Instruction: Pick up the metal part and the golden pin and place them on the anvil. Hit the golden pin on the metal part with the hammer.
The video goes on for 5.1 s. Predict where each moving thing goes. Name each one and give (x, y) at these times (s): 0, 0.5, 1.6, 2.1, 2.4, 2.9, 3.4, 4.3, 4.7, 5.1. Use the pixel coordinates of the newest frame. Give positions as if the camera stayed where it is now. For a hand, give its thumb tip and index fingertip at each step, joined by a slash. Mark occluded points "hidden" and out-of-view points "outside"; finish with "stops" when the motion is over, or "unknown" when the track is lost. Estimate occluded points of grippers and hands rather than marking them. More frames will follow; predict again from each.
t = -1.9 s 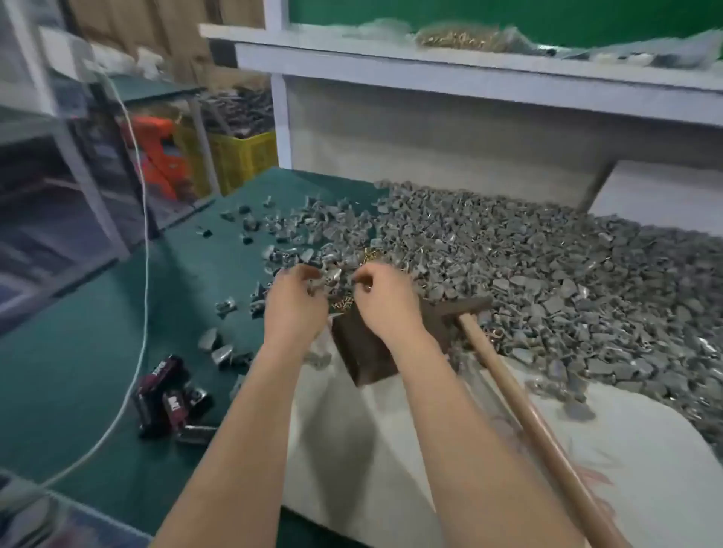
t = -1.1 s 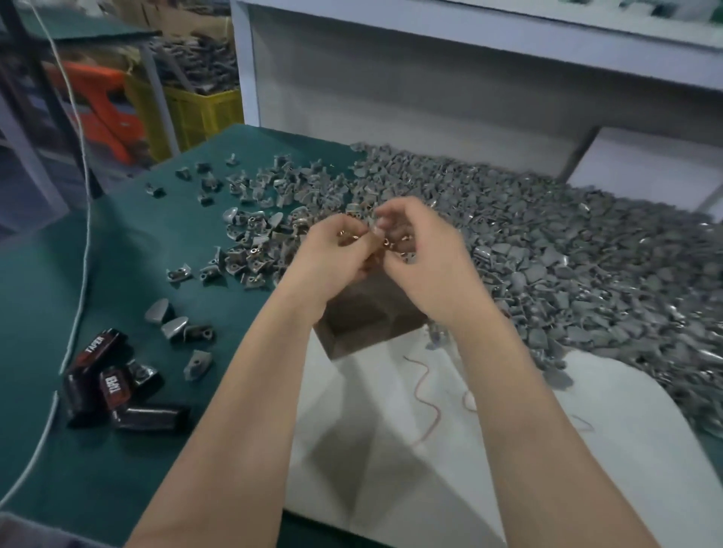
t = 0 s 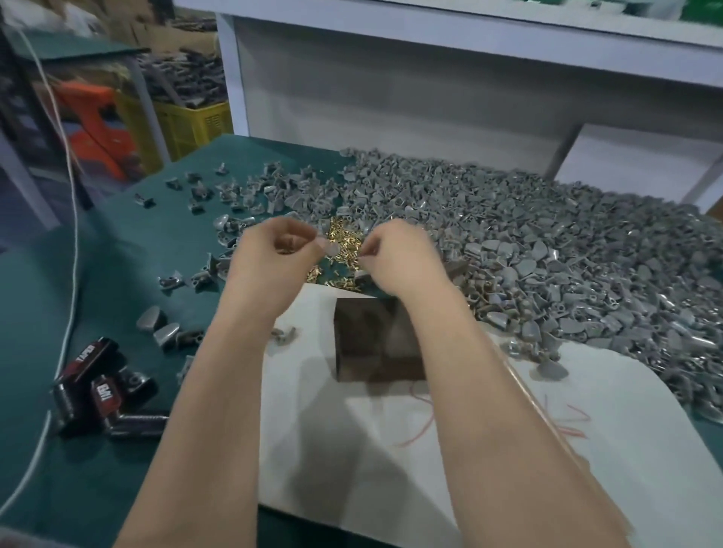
wooden-handled hammer: (517, 376) (517, 376) (517, 376) (517, 376) (517, 376) (517, 376) (517, 376) (549, 330) (563, 335) (526, 374)
small gray metal part: (329, 246) (337, 241) (410, 304) (392, 270) (412, 299) (408, 297) (409, 299) (405, 298) stops
left hand: (333, 233)/(327, 237) (331, 233)/(325, 241) (406, 304)/(405, 303) (410, 262)/(410, 262) (403, 294)/(404, 296) (408, 294)/(406, 297) (407, 297)/(407, 302) (395, 296)/(398, 300) stops
right hand: (366, 256)/(363, 250) (357, 276)/(361, 262) (410, 291)/(412, 290) (456, 266)/(452, 264) (418, 283)/(411, 280) (417, 288)/(413, 293) (417, 289)/(411, 281) (505, 299)/(494, 241) (519, 306)/(511, 242) (487, 337)/(464, 283)

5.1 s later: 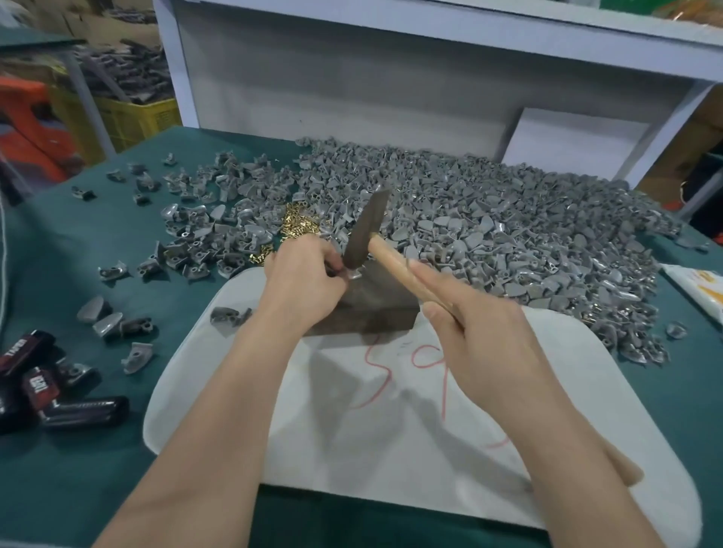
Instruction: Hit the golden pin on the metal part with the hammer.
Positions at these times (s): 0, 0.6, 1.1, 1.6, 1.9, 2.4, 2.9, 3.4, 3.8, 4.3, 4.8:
wooden-handled hammer: (474, 333) (468, 320) (476, 311) (473, 326) (469, 315) (456, 313) (442, 316) (465, 310) (463, 318) stops
small gray metal part: (352, 272) (356, 267) (334, 258) (331, 262) (331, 260) (328, 254) (338, 261) (330, 256) stops
left hand: (346, 272)/(350, 274) (347, 264)/(348, 266) (329, 256)/(331, 251) (325, 257)/(329, 252) (322, 253)/(327, 250) (317, 249)/(326, 250) (330, 249)/(332, 253) (314, 245)/(327, 246) (324, 252)/(328, 251) (304, 256)/(326, 258) (339, 260)/(329, 250)
right hand: (431, 295)/(406, 246) (427, 279)/(427, 267) (416, 278)/(415, 250) (406, 295)/(388, 248) (412, 285)/(398, 235) (403, 282)/(391, 234) (386, 290)/(366, 231) (415, 279)/(406, 228) (405, 286)/(393, 238) (403, 288)/(392, 237) (403, 290)/(389, 243)

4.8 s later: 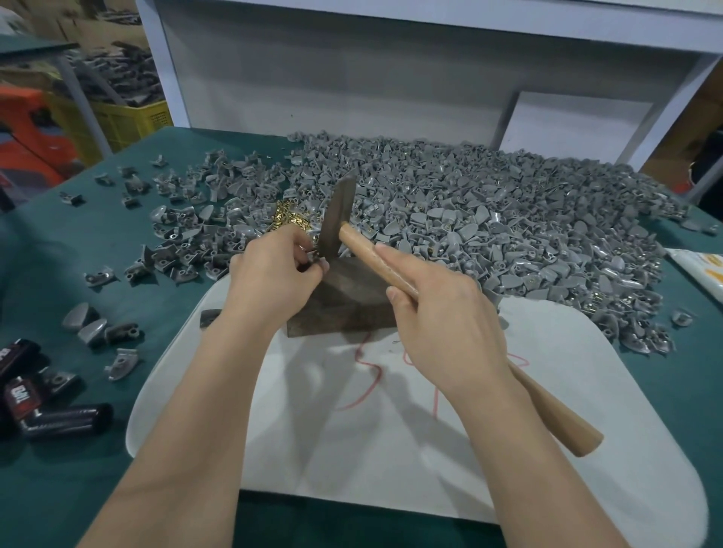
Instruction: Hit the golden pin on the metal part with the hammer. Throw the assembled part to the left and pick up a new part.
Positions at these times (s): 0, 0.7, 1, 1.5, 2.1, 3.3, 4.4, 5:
wooden-handled hammer: (446, 318) (451, 310) (446, 311) (443, 308) (438, 309) (427, 311) (463, 311) (472, 332)
small gray metal part: (317, 259) (312, 251) (315, 252) (315, 256) (314, 253) (308, 254) (299, 232) (302, 229)
left hand: (326, 258)/(316, 248) (316, 244)/(306, 231) (322, 255)/(314, 245) (315, 257)/(310, 257) (314, 254)/(305, 242) (313, 258)/(301, 249) (322, 222)/(315, 195) (337, 221)/(307, 162)
right hand: (390, 287)/(374, 239) (403, 280)/(390, 229) (394, 279)/(381, 230) (391, 279)/(377, 231) (388, 279)/(375, 229) (377, 281)/(357, 234) (425, 282)/(415, 239) (391, 180)/(389, 165)

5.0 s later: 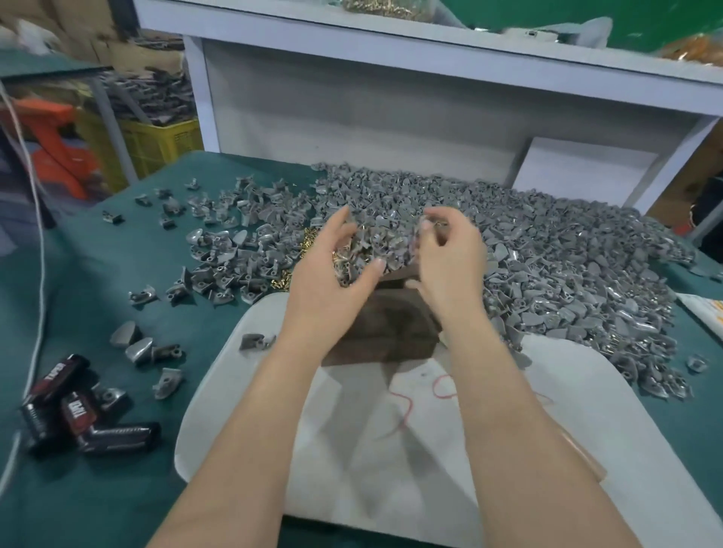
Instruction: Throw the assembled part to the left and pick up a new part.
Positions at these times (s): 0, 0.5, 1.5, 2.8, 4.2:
small gray metal part: hidden hidden (273, 243) (363, 264) (386, 299)
tiny golden pin: hidden hidden hidden (373, 242) (388, 286)
left hand: (376, 257)/(351, 202) (208, 247)/(201, 233) (256, 241)/(264, 227) (353, 260)/(358, 255) (381, 298)/(377, 288)
right hand: (424, 220)/(422, 206) (286, 279)/(285, 270) (311, 262)/(314, 260) (375, 239)/(366, 250) (393, 283)/(388, 285)

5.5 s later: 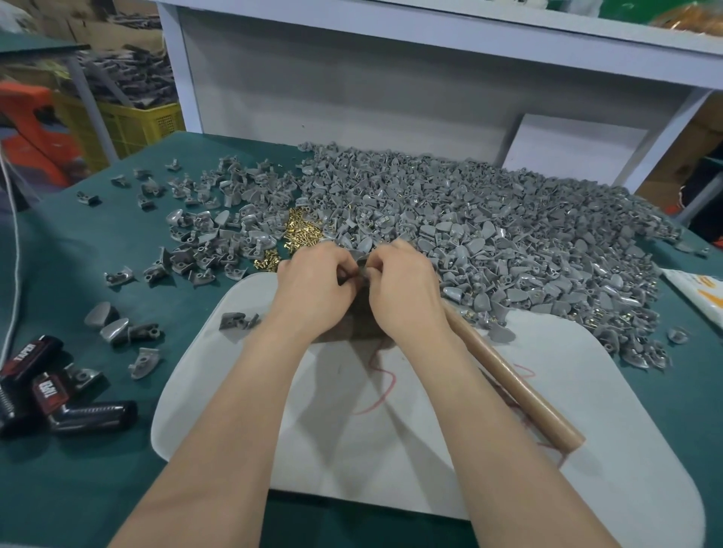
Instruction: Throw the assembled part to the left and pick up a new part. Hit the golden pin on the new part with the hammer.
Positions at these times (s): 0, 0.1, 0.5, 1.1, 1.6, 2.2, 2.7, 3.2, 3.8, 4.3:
wooden-handled hammer: (480, 348) (480, 348) (480, 348) (480, 348) (480, 348) (495, 320) (491, 288) (497, 312) (494, 320) (484, 312)
left hand: (363, 275)/(361, 278) (363, 274)/(361, 277) (361, 274)/(360, 277) (364, 269)/(359, 278) (363, 271)/(359, 278) (348, 264)/(348, 270) stops
right hand: (375, 263)/(369, 264) (372, 265)/(368, 270) (377, 268)/(370, 272) (371, 265)/(368, 267) (403, 255)/(403, 249) (430, 269)/(424, 221) (455, 238)/(449, 250) (426, 254)/(425, 219) (412, 265)/(399, 226) (440, 259)/(438, 241)

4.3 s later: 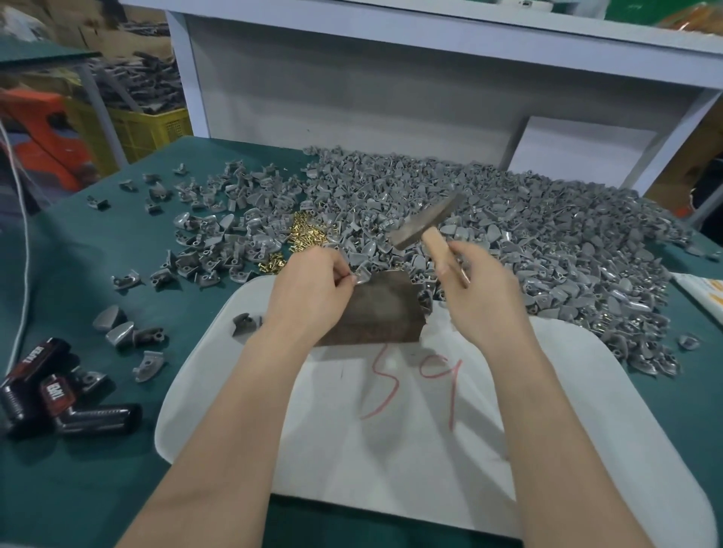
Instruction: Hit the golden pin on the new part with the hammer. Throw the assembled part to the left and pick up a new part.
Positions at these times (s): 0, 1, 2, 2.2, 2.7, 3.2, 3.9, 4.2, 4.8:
wooden-handled hammer: (488, 316) (502, 361) stops
small gray metal part: hidden hidden (272, 205) (261, 202) (273, 206) (377, 257) (379, 276) (375, 278) (372, 282)
tiny golden pin: hidden hidden hidden hidden hidden (393, 249) (384, 254) (389, 264) (376, 278)
left hand: (351, 269)/(350, 274) (167, 192)/(174, 173) (258, 205)/(261, 205) (245, 209)/(248, 208) (265, 211)/(266, 212) (373, 262)/(369, 267) (375, 255)/(385, 255) (370, 258)/(372, 248) (365, 282)/(374, 277)
right hand: (444, 263)/(442, 244) (247, 307)/(237, 298) (328, 250)/(328, 248) (313, 260)/(318, 242) (298, 255)/(303, 250) (393, 250)/(392, 246) (381, 254)/(382, 245) (393, 258)/(389, 261) (378, 272)/(376, 274)

